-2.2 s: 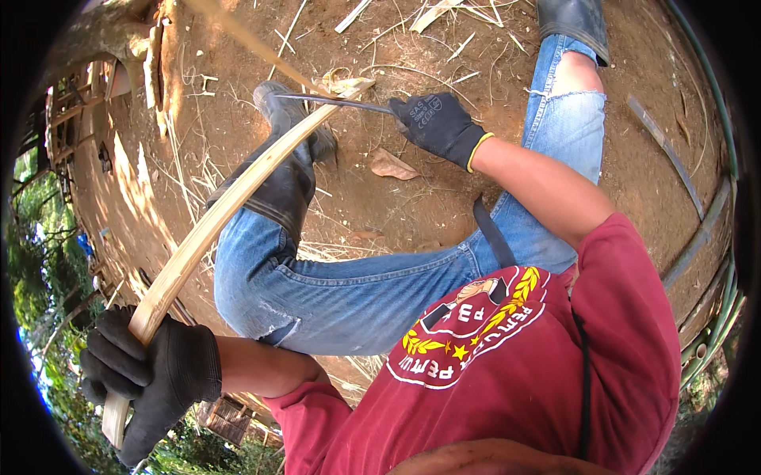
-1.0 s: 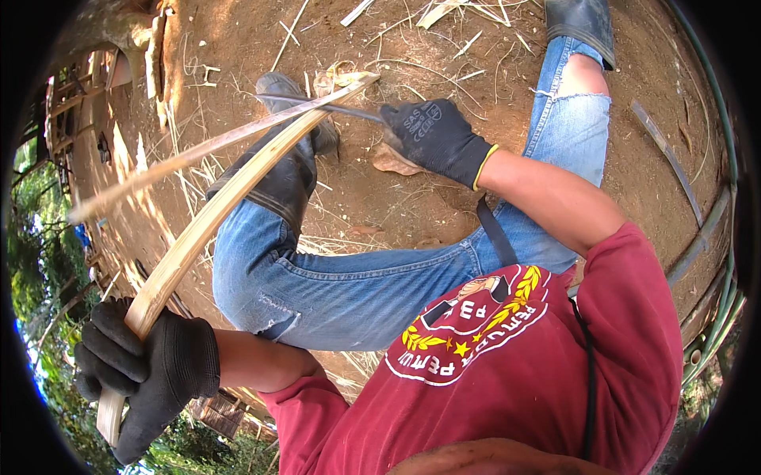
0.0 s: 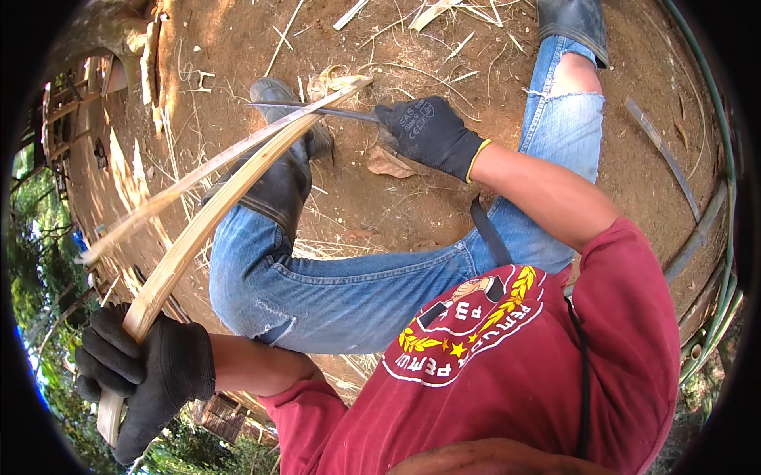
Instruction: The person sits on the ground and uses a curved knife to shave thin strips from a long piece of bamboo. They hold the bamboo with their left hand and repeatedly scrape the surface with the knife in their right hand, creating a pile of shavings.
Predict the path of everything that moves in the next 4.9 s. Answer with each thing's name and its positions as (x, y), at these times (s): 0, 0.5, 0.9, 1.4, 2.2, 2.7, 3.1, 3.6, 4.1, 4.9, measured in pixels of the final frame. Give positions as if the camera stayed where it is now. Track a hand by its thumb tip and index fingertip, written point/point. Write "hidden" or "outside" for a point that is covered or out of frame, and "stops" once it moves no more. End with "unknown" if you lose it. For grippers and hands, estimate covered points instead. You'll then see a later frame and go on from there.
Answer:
long bamboo slat: (221, 203) (218, 202) (216, 202) (214, 207) (212, 207) (212, 208) (213, 208) (212, 208) (211, 210) (209, 215)
curved knife with wooden handle: (340, 113) (355, 99) (359, 94) (337, 118) (316, 122) (356, 93) (341, 102) (355, 93) stops
right hand: (395, 127)/(389, 113) (397, 127)/(394, 106) (403, 115)/(399, 100) (384, 135)/(381, 115) (369, 138)/(371, 123) (393, 117)/(393, 103) (385, 126)/(384, 114) (391, 122)/(390, 107) (400, 117)/(396, 106) (396, 113)/(395, 106)

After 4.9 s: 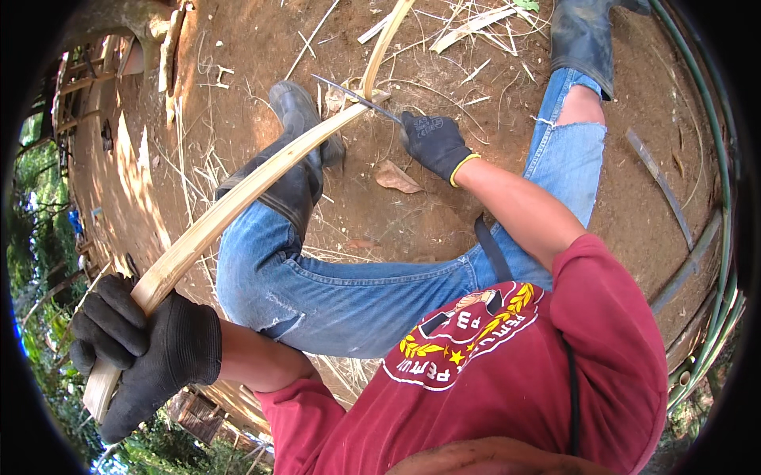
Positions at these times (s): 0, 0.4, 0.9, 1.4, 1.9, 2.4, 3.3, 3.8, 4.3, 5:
long bamboo slat: (233, 202) (237, 202) (233, 201) (235, 199) (236, 200) (236, 200) (120, 379) (108, 369) (173, 264) (228, 202)
curved knife with wooden handle: (373, 106) (338, 123) (375, 106) (379, 106) (345, 118) (376, 107) (355, 119) (394, 99) (389, 98) (401, 109)
left hand: (131, 463)/(83, 343) (128, 459)/(84, 343) (135, 461)/(87, 350) (131, 458)/(90, 354) (132, 462)/(83, 340) (131, 464)/(82, 341) (134, 426)/(102, 338) (138, 434)/(97, 334) (131, 421)/(101, 346) (109, 423)/(83, 355)
right hand: (409, 130)/(409, 124) (383, 146)/(382, 135) (405, 133)/(408, 121) (407, 135)/(407, 127) (384, 147)/(391, 136) (404, 137)/(409, 130) (391, 140)/(392, 133) (427, 125)/(431, 114) (421, 128)/(424, 119) (426, 132)/(428, 130)

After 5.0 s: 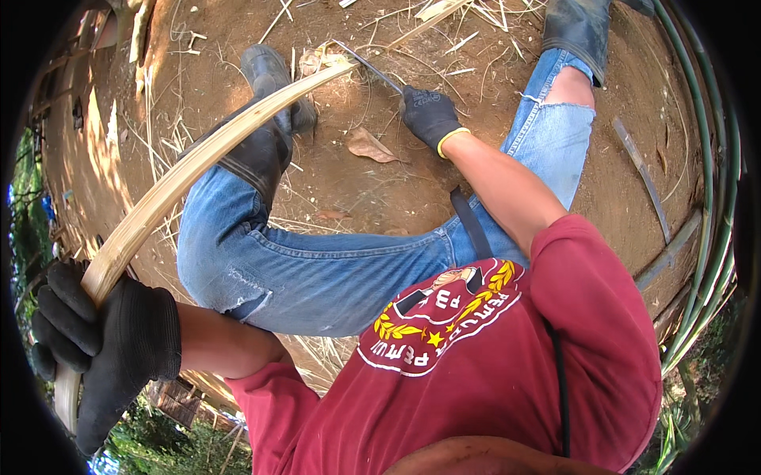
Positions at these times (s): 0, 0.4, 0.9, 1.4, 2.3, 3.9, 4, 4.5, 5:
long bamboo slat: (190, 169) (198, 150) (206, 130) (204, 135) (183, 181) (204, 152) (212, 149) (224, 127) (232, 111)
curved knife with wooden handle: (380, 75) (302, 88) (185, 181) (216, 145) (290, 112) (321, 85) (275, 113) (334, 75) (384, 61)
right hand: (405, 100)/(408, 98) (349, 128)/(347, 109) (276, 201)/(256, 148) (306, 180)/(303, 142) (351, 174)/(355, 146) (365, 126)/(371, 116) (335, 150)/(343, 136) (382, 106)/(382, 92) (415, 81)/(411, 79)

